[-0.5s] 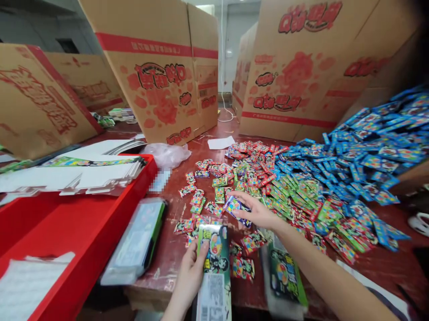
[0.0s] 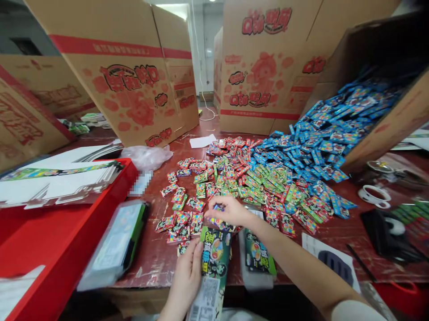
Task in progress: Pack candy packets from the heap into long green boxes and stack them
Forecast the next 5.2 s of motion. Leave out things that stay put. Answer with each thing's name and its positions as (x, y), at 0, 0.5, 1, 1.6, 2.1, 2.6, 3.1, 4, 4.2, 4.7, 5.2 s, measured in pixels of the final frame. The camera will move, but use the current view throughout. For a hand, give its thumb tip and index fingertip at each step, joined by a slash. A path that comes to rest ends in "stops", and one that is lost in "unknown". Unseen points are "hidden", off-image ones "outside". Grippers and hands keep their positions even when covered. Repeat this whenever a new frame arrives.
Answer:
long green candy package: (211, 272) (211, 257) (214, 260) (216, 266) (211, 260) (174, 259) (179, 237) (214, 263) (215, 270) (219, 281) (210, 299)
purple candy packet: (219, 220) (211, 219) (221, 222) hidden hidden (178, 224) hidden hidden hidden hidden hidden
blue candy packet: hidden hidden hidden hidden hidden hidden (289, 164) (216, 198) (213, 214) (216, 234) hidden
left hand: (205, 245)/(209, 239) (203, 238)/(209, 234) (209, 237)/(212, 232) (217, 238)/(223, 233) (208, 233)/(212, 226) (195, 217)/(196, 231) (185, 219)/(189, 226) (205, 235)/(207, 236) (204, 240)/(207, 245) (206, 250)/(205, 238) (196, 256)/(199, 256)
right hand: (204, 214)/(209, 215) (215, 223)/(216, 222) (220, 227)/(218, 221) (226, 233)/(223, 220) (224, 235)/(222, 226) (266, 192)/(266, 198) (289, 158)/(290, 159) (224, 197)/(225, 185) (218, 211)/(219, 206) (223, 237)/(216, 230) (209, 250)/(208, 242)

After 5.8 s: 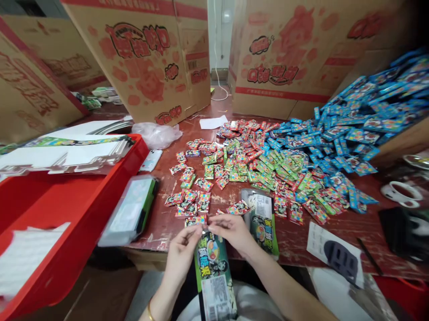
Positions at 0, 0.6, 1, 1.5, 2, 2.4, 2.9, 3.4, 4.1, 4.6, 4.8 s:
long green candy package: (214, 275) (225, 260) (238, 237) (308, 275) (313, 278) (313, 277) (309, 262) (290, 251) (281, 235) (253, 279) (252, 286)
left hand: (202, 231)/(203, 226) (215, 228)/(212, 227) (237, 199)/(228, 194) (326, 243)/(321, 242) (324, 242)/(320, 241) (323, 241)/(320, 240) (339, 244)/(321, 222) (322, 237)/(308, 209) (283, 253)/(282, 224) (258, 247)/(240, 226) (257, 252)/(237, 230)
right hand: (209, 230)/(209, 224) (225, 225)/(223, 223) (333, 221)/(328, 218) (321, 227)/(320, 226) (323, 228)/(319, 214) (322, 225)/(320, 211) (352, 227)/(355, 209) (316, 223)/(314, 197) (292, 239)/(298, 196) (270, 242)/(289, 226) (263, 237)/(277, 218)

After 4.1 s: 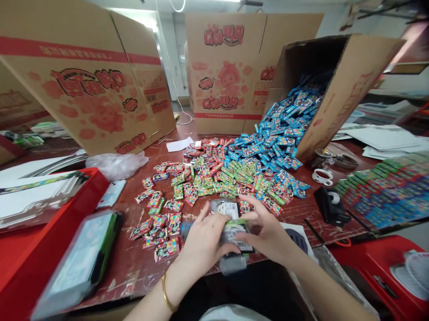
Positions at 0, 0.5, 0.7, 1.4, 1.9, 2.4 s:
long green candy package: (231, 234) (216, 285) (217, 294) (219, 311) (221, 309) (223, 301)
left hand: (237, 249)/(232, 224) (220, 253)/(203, 238) (221, 258)/(203, 244) (206, 259)/(206, 251) (221, 261)/(216, 256) (213, 246)/(216, 253)
right hand: (237, 234)/(240, 197) (228, 244)/(239, 224) (223, 242)/(234, 221) (218, 253)/(225, 223) (227, 251)/(231, 230) (215, 246)/(221, 247)

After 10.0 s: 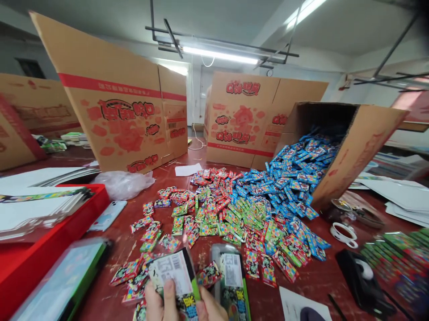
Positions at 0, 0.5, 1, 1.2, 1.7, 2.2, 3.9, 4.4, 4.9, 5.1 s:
long green candy package: hidden hidden hidden (182, 301) (187, 308) (189, 306) outside outside outside outside
green candy packet: hidden (198, 229) (199, 239) (200, 248) (201, 276) (205, 286) hidden outside hidden hidden
red candy packet: (192, 235) (192, 235) (192, 235) (192, 235) (192, 235) (192, 235) (189, 239) (185, 242) (188, 252) (186, 250)

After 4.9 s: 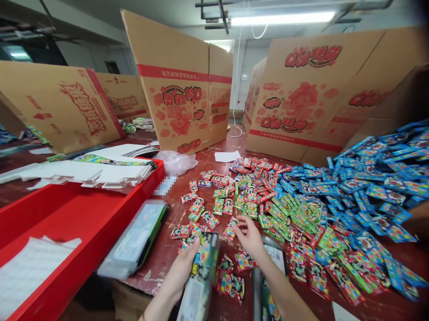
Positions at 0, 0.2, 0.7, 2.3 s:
long green candy package: (200, 278) (207, 280) (187, 284) (227, 284)
left hand: (202, 243)/(203, 251) (206, 241)/(202, 254) (187, 257)/(189, 260) (221, 267)/(226, 271)
right hand: (233, 225)/(236, 220) (229, 241)/(230, 232) (226, 241)/(230, 214) (230, 278)/(229, 274)

